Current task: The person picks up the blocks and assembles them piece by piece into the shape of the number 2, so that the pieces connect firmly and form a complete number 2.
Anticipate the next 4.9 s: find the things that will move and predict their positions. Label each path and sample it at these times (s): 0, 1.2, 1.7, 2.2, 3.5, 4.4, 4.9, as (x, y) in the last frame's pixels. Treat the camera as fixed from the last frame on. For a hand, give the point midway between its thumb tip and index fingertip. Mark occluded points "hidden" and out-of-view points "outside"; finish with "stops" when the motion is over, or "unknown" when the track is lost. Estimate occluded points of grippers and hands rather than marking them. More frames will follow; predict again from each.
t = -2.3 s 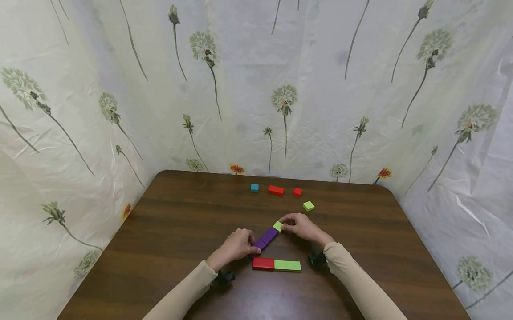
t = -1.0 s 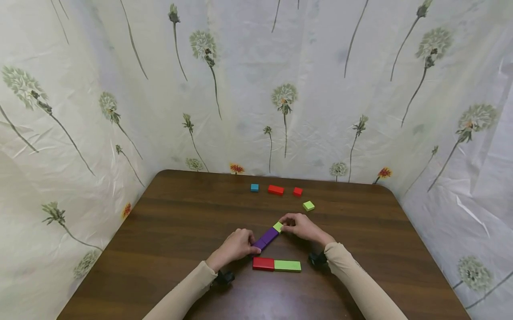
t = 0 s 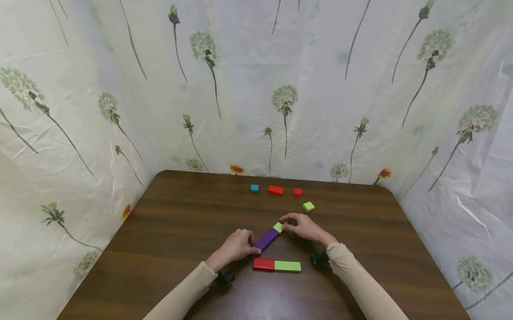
small lime green block: (309, 206) (309, 206) (309, 206) (308, 206) (308, 207) (303, 210) (299, 212)
right hand: (290, 222) (307, 214) (313, 207) (316, 203) (317, 204) (314, 207) (310, 209)

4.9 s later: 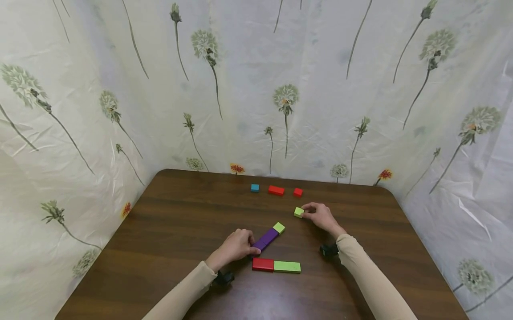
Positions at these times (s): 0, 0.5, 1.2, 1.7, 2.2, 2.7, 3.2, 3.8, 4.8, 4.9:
small lime green block: (299, 212) (293, 215) (286, 218) stops
right hand: (310, 209) (304, 211) (297, 215) (294, 216) (294, 217) (294, 217) (294, 217) (294, 215) (299, 208) (301, 206)

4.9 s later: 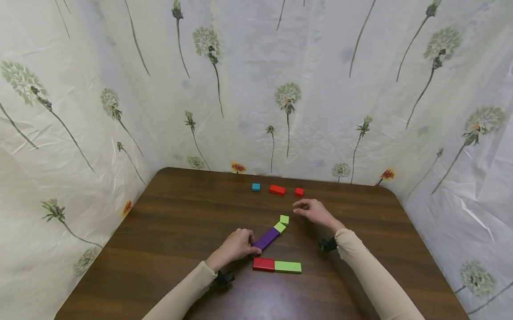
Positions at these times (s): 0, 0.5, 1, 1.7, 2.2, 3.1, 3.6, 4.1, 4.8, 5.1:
small red block: (300, 191) (300, 191) (300, 191) (299, 191) (299, 191) (298, 193) (297, 195) (295, 199) (291, 203) (288, 205)
right hand: (302, 206) (310, 196) (313, 184) (312, 186) (310, 187) (310, 190) (308, 193) (306, 196) (302, 199) (299, 202)

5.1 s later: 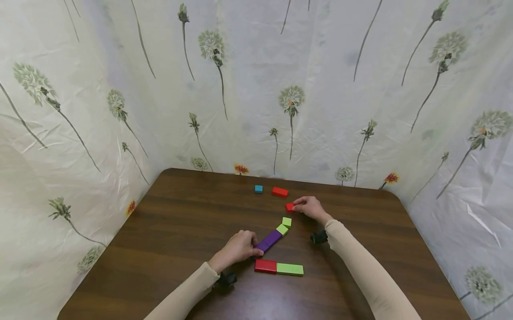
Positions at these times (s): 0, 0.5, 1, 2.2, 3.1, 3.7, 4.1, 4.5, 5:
right hand: (302, 204) (296, 208) (296, 208) (297, 209) (297, 210) (298, 211) (300, 222) stops

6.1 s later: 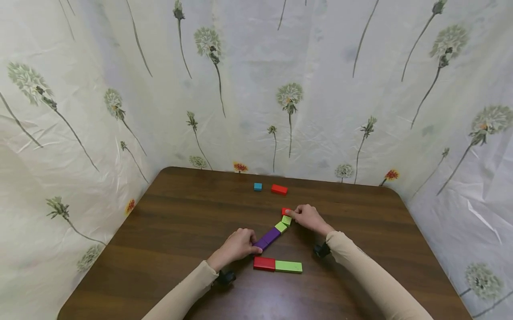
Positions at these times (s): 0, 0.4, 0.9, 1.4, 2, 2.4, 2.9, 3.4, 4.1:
right hand: (299, 215) (297, 210) (299, 210) (301, 211) (301, 220) (302, 213) (300, 211) (300, 208) (308, 197)

